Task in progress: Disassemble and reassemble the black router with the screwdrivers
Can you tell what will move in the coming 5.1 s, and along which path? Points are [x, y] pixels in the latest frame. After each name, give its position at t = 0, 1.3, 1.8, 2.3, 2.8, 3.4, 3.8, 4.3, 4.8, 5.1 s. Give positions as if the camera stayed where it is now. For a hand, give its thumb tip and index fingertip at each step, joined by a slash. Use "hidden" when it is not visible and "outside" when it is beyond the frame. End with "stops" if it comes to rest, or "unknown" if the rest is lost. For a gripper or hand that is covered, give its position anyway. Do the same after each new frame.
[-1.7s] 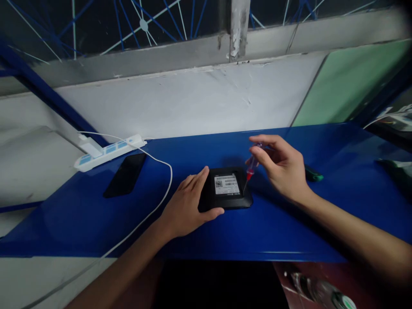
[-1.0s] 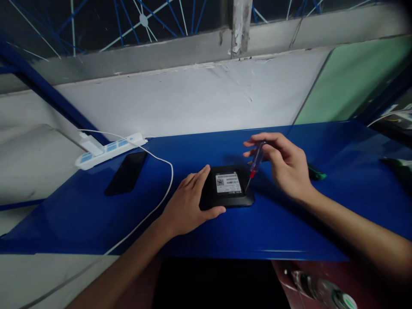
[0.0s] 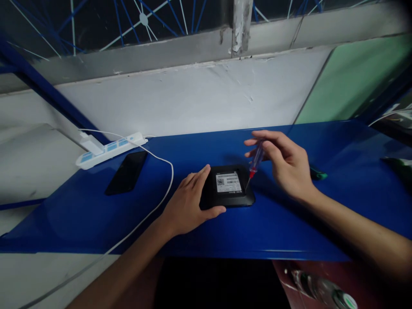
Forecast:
small screwdriver with clear and red handle: [254, 167] [239, 166] [232, 172] [230, 174] [230, 175] [228, 175] [231, 170] [229, 170] [229, 171] [230, 174]
right hand: [264, 142]/[254, 136] [250, 154]/[252, 139] [241, 165]/[241, 149] [242, 166]/[242, 160] [241, 166]/[243, 158] [241, 172]/[241, 157] [244, 161]/[240, 147] [242, 162]/[239, 145] [242, 167]/[238, 150] [242, 167]/[244, 159]

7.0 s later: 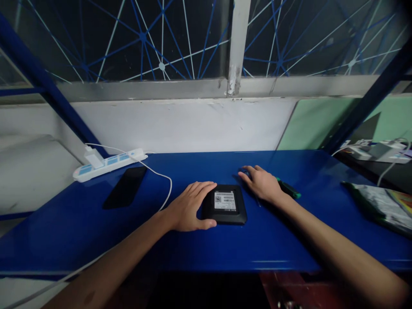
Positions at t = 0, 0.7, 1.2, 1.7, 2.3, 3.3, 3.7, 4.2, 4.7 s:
small screwdriver with clear and red handle: [258, 202] [243, 194] stops
green and black screwdriver: [287, 188] [279, 175] [267, 171] [265, 176] [266, 176] [290, 210] [282, 223] [289, 195] [280, 193]
right hand: [240, 173]/[243, 169] [277, 181]/[280, 175] [273, 169]/[271, 161] [269, 168]/[271, 161] [270, 167]/[273, 160] [299, 211]/[326, 209] [289, 233]/[288, 220] [295, 191]/[299, 180] [289, 189]/[293, 177]

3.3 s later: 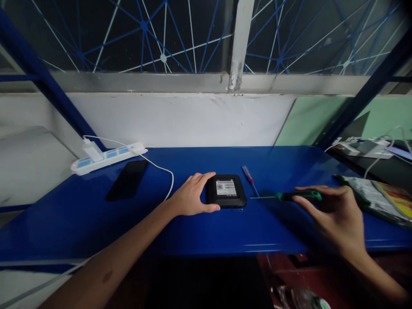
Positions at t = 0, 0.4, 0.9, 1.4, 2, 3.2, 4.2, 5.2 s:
green and black screwdriver: [290, 197] [281, 209] [289, 183] [282, 181] [270, 177] [276, 201] [276, 199] [274, 208]
right hand: [297, 198]/[321, 196] [286, 219]/[286, 208] [293, 180]/[297, 171] [289, 179]/[291, 169] [275, 178]/[273, 162] [282, 210]/[278, 200] [281, 206]/[277, 198] [280, 215]/[282, 211]

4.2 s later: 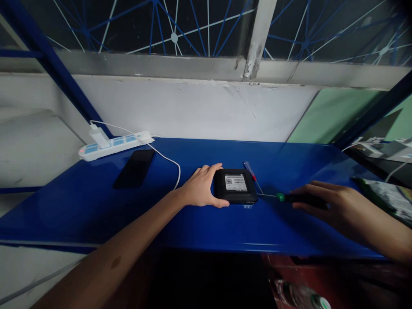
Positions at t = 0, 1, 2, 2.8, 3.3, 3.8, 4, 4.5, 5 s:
green and black screwdriver: [292, 198] [289, 207] [289, 201] [286, 204] [286, 200] [292, 201] [295, 201] [291, 176] [292, 176]
right hand: [296, 205]/[290, 196] [293, 214]/[294, 211] [290, 209]/[291, 204] [289, 208]/[287, 205] [289, 206]/[285, 202] unknown

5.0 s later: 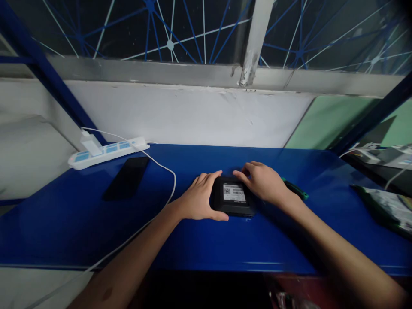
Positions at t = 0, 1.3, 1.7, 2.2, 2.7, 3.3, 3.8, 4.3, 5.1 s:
black router cover with white label: [234, 196] [233, 196] [233, 196] [232, 195] [231, 188] [242, 174] [236, 180] [238, 180] [234, 165]
black router half with green circuit board: hidden hidden hidden hidden [228, 213] [220, 196] [192, 194] [199, 197] [199, 197]
left hand: [226, 221]/[222, 171] [226, 223]/[223, 170] [226, 220]/[224, 171] [225, 221]/[221, 172] [224, 212]/[216, 166] [213, 218]/[210, 168] [183, 209]/[189, 168] [238, 203]/[243, 162] [238, 188]/[241, 146]
right hand: [236, 172]/[245, 177] [245, 227]/[238, 186] [242, 230]/[244, 196] [241, 226]/[240, 193] [240, 214]/[239, 181] [248, 194]/[249, 163] [245, 201]/[242, 165] [243, 203]/[240, 162] [240, 201]/[254, 143]

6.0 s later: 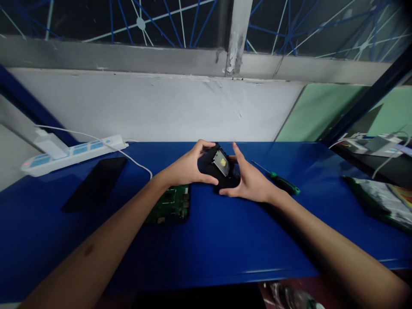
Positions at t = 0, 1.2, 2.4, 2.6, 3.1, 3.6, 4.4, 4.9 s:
black router cover with white label: [219, 165] [219, 165] [224, 204] [227, 206] stops
small screwdriver with clear and red handle: hidden hidden [249, 163] [250, 157] [250, 166] [250, 167] [253, 172] [252, 171]
left hand: [219, 184]/[216, 147] [211, 182]/[212, 145] [223, 237]/[219, 181] [229, 239]/[221, 185] [230, 235]/[223, 184] [230, 235]/[223, 185] [229, 240]/[223, 186] [228, 236]/[222, 186]
right hand: [221, 195]/[235, 141] [223, 191]/[234, 140] [241, 157]/[240, 149] [250, 150]/[249, 135] [247, 158]/[246, 145] [247, 161]/[243, 148] [242, 161]/[247, 160] [242, 158]/[247, 156]

